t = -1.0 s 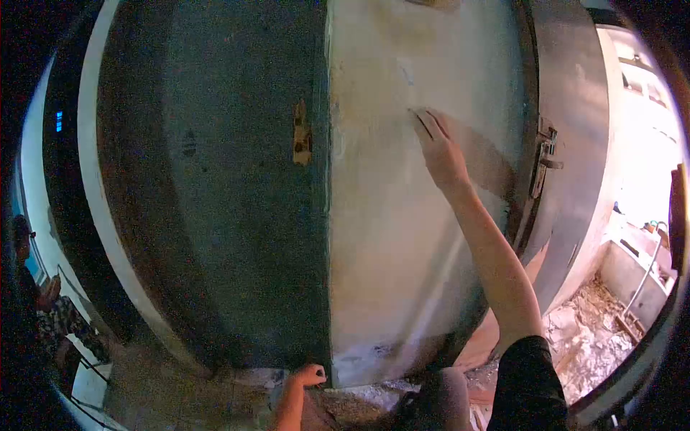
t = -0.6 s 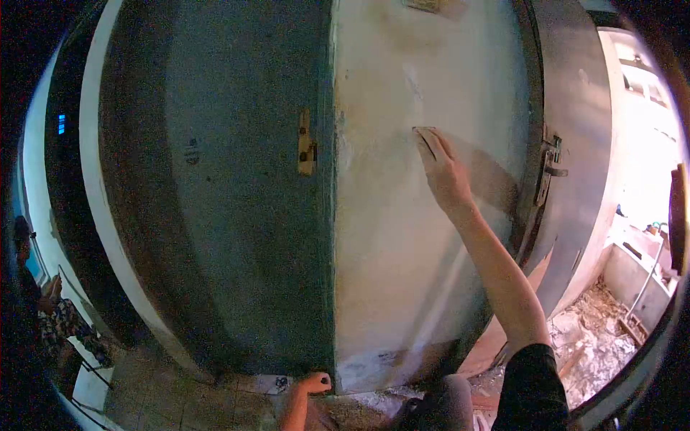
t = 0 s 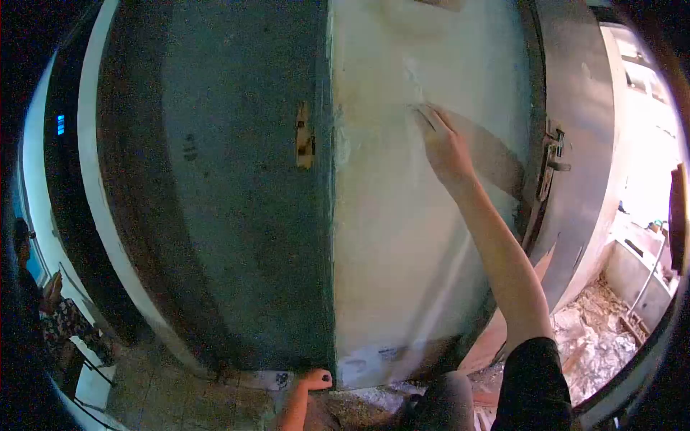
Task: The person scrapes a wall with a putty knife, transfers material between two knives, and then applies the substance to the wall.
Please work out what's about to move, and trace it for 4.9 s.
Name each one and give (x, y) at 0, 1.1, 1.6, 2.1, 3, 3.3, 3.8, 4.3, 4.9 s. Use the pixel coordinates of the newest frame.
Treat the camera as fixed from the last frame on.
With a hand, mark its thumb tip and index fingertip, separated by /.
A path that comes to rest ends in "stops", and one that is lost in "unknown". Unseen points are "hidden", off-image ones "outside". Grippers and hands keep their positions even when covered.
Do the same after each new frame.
putty knife with stained metal blade: (426, 115) (424, 119) (421, 110) (425, 96) (423, 112) (416, 91) (415, 94) (421, 75) (423, 91)
right hand: (421, 125)/(420, 108) (424, 132)/(420, 113) (426, 124)/(418, 104) (429, 107)/(422, 88) (425, 124)/(417, 107) (420, 103)/(414, 88) (411, 104)/(409, 90) (412, 83)/(409, 72) (418, 99)/(418, 86)

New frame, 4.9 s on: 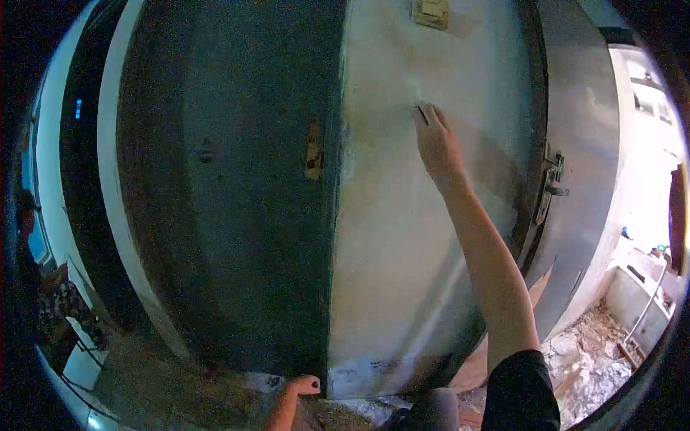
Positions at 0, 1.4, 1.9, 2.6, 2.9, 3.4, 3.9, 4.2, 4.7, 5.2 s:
putty knife with stained metal blade: (424, 113) (368, 414) (368, 411) (457, 186) (462, 175) (399, 261) (442, 197) (402, 210) (449, 198) (436, 202)
right hand: (418, 120)/(420, 108) (362, 417)/(358, 412) (368, 410)/(366, 406) (464, 188)/(471, 185) (463, 176)/(470, 171) (407, 262)/(407, 249) (451, 196)/(460, 187) (413, 211)/(420, 202) (461, 201)/(466, 194) (440, 210)/(445, 197)

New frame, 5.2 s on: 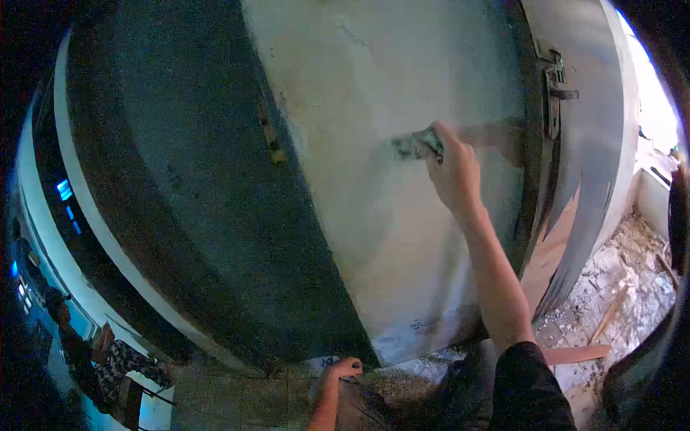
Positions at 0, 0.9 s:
putty knife with stained metal blade: (416, 145) (406, 363)
right hand: (423, 154)/(426, 136) (406, 364)/(405, 360)

